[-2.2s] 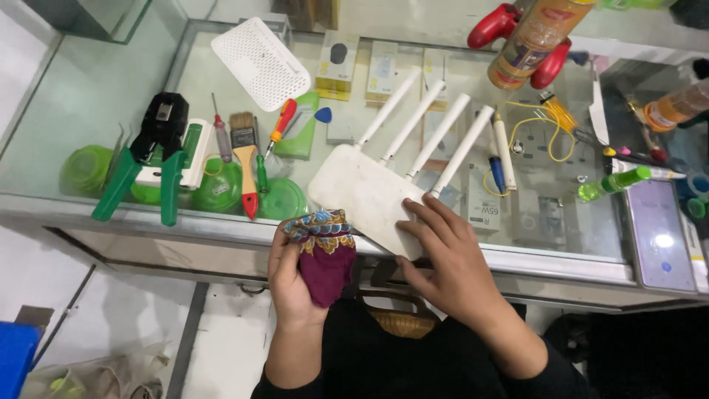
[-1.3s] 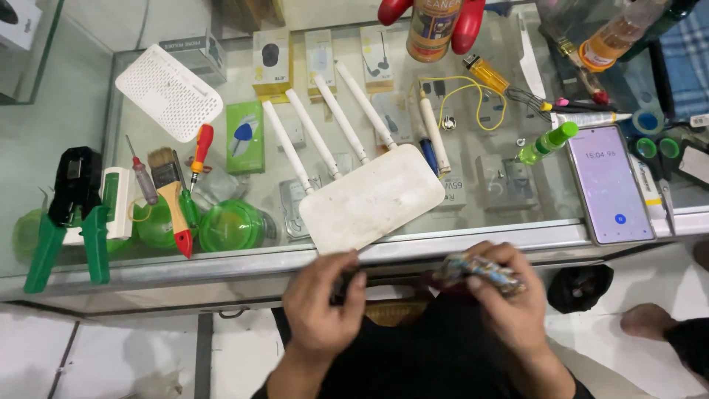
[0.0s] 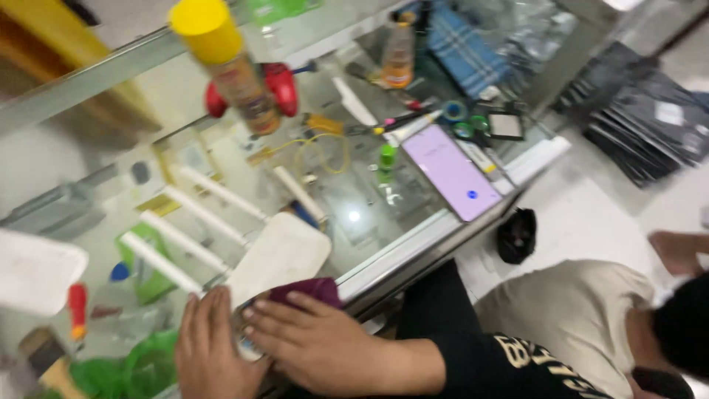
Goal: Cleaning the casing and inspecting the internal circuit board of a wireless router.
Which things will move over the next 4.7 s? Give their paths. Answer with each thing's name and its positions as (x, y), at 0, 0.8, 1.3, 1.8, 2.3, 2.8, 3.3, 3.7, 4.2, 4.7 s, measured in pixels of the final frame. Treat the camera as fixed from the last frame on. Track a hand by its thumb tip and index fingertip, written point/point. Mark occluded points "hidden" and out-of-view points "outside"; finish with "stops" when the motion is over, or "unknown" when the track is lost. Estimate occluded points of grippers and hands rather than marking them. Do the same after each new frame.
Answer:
white wireless router casing with four antennas: (275, 262) (236, 295) (233, 299) (234, 301) (247, 293) (238, 289) (240, 296) (252, 294) (251, 296) (250, 303)
maroon patterned cloth: (290, 305) (305, 271) (282, 269) (301, 279) (329, 265) (258, 314) (276, 320) (365, 262) (361, 268) (355, 261)
left hand: (255, 328)/(225, 292) (289, 342)/(209, 301) (287, 342)/(207, 302) (287, 342)/(189, 309) (291, 342)/(201, 307) (278, 349)/(194, 306) (267, 340)/(193, 308) (282, 343)/(198, 306) (284, 341)/(200, 304) (280, 346)/(193, 313)
right hand: (273, 361)/(247, 334) (300, 314)/(278, 267) (277, 313)/(258, 268) (317, 262)/(305, 256) (334, 254)/(326, 225) (267, 360)/(225, 348) (291, 359)/(258, 347) (390, 235)/(359, 226) (387, 241)/(361, 230) (372, 263)/(372, 223)

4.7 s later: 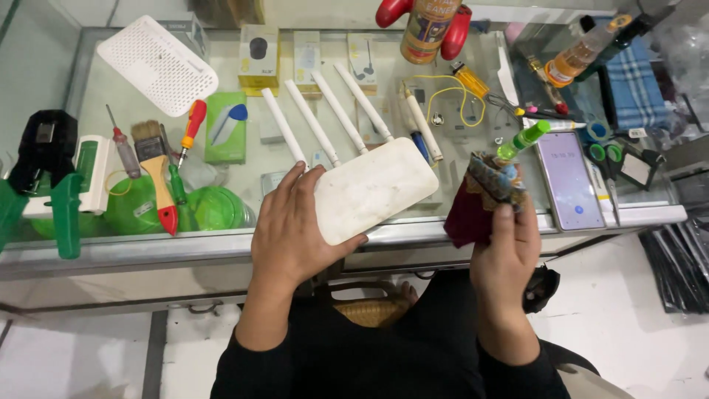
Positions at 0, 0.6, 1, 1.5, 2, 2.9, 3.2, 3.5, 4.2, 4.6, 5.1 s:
white wireless router casing with four antennas: (370, 187) (371, 185) (390, 185) (366, 174) (372, 171) (356, 159) (349, 153) (352, 154) (349, 166) (351, 164) (366, 167)
maroon patterned cloth: (482, 199) (401, 217) (441, 223) (414, 179) (436, 180) (396, 159) (389, 200) (384, 244) (385, 159) (390, 238) (497, 245)
left hand: (362, 241)/(317, 170) (360, 245)/(323, 172) (376, 241)/(338, 178) (379, 251)/(334, 185) (377, 246)/(332, 176) (378, 234)/(348, 178) (373, 231)/(341, 175) (374, 231)/(342, 177) (373, 236)/(342, 185) (374, 235)/(342, 184) (380, 239)/(350, 188)
right hand: (506, 206)/(517, 174) (378, 239)/(363, 214) (463, 218)/(448, 200) (422, 160)/(405, 142) (458, 165)/(440, 156) (394, 168)/(378, 165) (390, 210)/(375, 193) (390, 247)/(390, 207) (387, 168)/(375, 148) (394, 241)/(388, 201) (544, 237)/(512, 213)

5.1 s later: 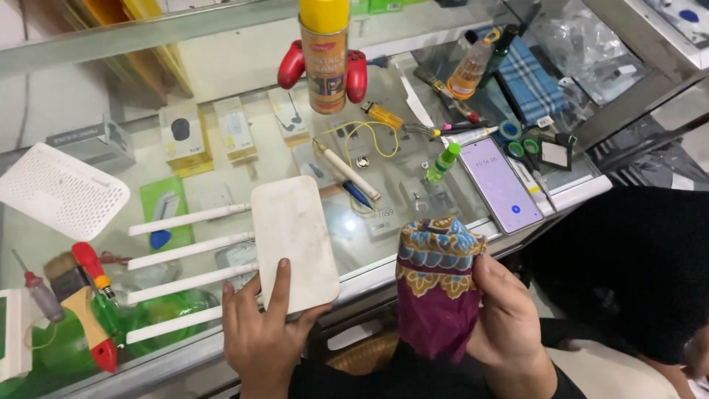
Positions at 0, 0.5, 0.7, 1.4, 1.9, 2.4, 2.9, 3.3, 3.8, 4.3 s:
white wireless router casing with four antennas: (290, 244) (287, 253) (289, 255) (288, 260) (292, 251) (300, 245) (286, 232) (280, 237) (290, 226) (290, 221)
maroon patterned cloth: (439, 283) (364, 237) (309, 221) (300, 228) (391, 288) (374, 287) (339, 324) (225, 361) (266, 276) (279, 275)
left hand: (330, 306)/(285, 264) (322, 329)/(276, 279) (320, 333)/(276, 282) (317, 335)/(276, 281) (327, 319)/(280, 277) (327, 310)/(290, 271) (301, 369)/(284, 305) (213, 370)/(201, 352) (272, 294)/(271, 269) (272, 282)/(262, 276)
right hand: (478, 263)/(443, 246) (381, 237)/(365, 225) (324, 244)/(305, 224) (315, 247)/(292, 225) (398, 249)/(356, 230) (389, 269)/(381, 259) (362, 315)/(356, 300) (311, 310)/(290, 262) (317, 289)/(302, 254) (328, 272)/(299, 245)

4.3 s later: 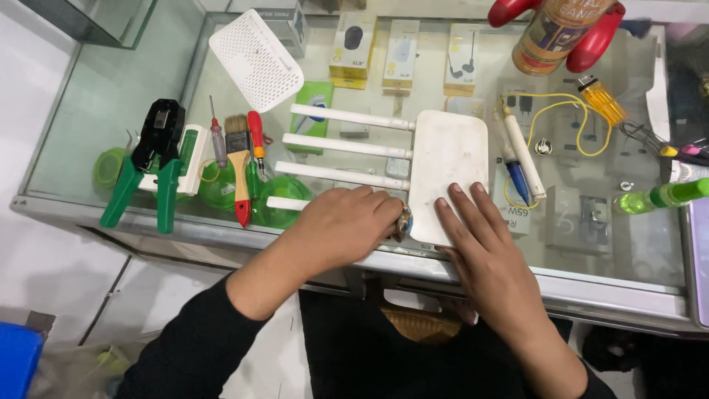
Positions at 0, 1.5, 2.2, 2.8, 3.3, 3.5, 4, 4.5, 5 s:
maroon patterned cloth: (401, 222) (379, 228) (230, 231) (315, 237) (387, 227) (369, 220) (289, 204) (288, 206) (240, 216)
left hand: (392, 225)/(386, 214) (373, 228)/(362, 219) (235, 221)/(240, 232) (294, 242)/(305, 239) (397, 227)/(394, 213) (358, 212)/(378, 201) (241, 195)/(268, 216) (261, 200)/(271, 177) (194, 211)/(226, 181)
right hand: (450, 244)/(438, 204) (399, 258)/(394, 204) (403, 257)/(398, 202) (403, 253)/(396, 198) (416, 251)/(403, 197) (413, 249)/(400, 198) (406, 253)/(400, 198) stops

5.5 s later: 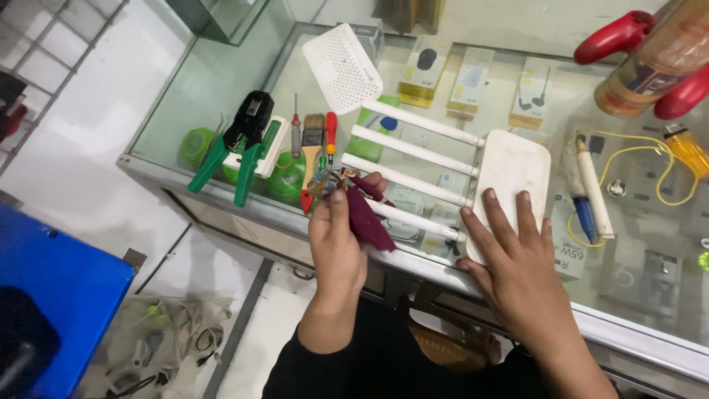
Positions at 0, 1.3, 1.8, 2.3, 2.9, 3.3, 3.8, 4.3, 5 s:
maroon patterned cloth: (357, 208) (309, 173) (467, 204) (461, 204) (418, 213) (420, 214) (381, 212) (314, 212) (436, 208)
left hand: (339, 190)/(367, 179) (313, 165)/(312, 148) (454, 220)/(474, 176) (459, 207)/(436, 204) (445, 203)/(416, 210) (456, 203)/(428, 212) (406, 201)/(380, 210) (338, 198)/(326, 213) (435, 218)/(419, 201)
right hand: (460, 266)/(465, 212) (457, 271)/(469, 214) (456, 266)/(485, 204) (457, 264)/(482, 206) (458, 258)/(475, 205) (443, 249)/(463, 193) stops

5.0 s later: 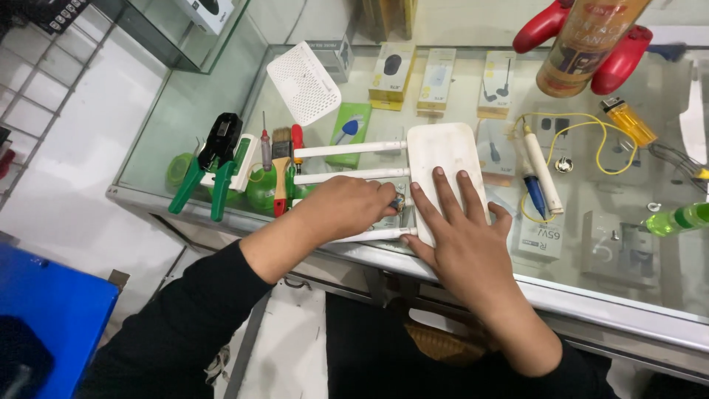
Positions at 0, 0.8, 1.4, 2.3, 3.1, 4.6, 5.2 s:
white wireless router casing with four antennas: (444, 183) (443, 184) (448, 182) (442, 180) (444, 178) (441, 179) (456, 148)
maroon patterned cloth: (395, 203) (314, 208) (285, 146) (406, 172) (264, 180) (247, 143) (314, 242)
left hand: (395, 213)/(380, 198) (313, 214)/(296, 209) (260, 132)/(279, 129) (401, 183)/(391, 169) (254, 188)/(245, 187) (248, 141)/(242, 147) (316, 235)/(314, 239)
right hand: (404, 240)/(414, 187) (404, 241)/(414, 190) (403, 241)/(417, 187) (403, 240)/(420, 185) (404, 240)/(421, 185) (402, 248)/(430, 179) (495, 177)/(486, 142)

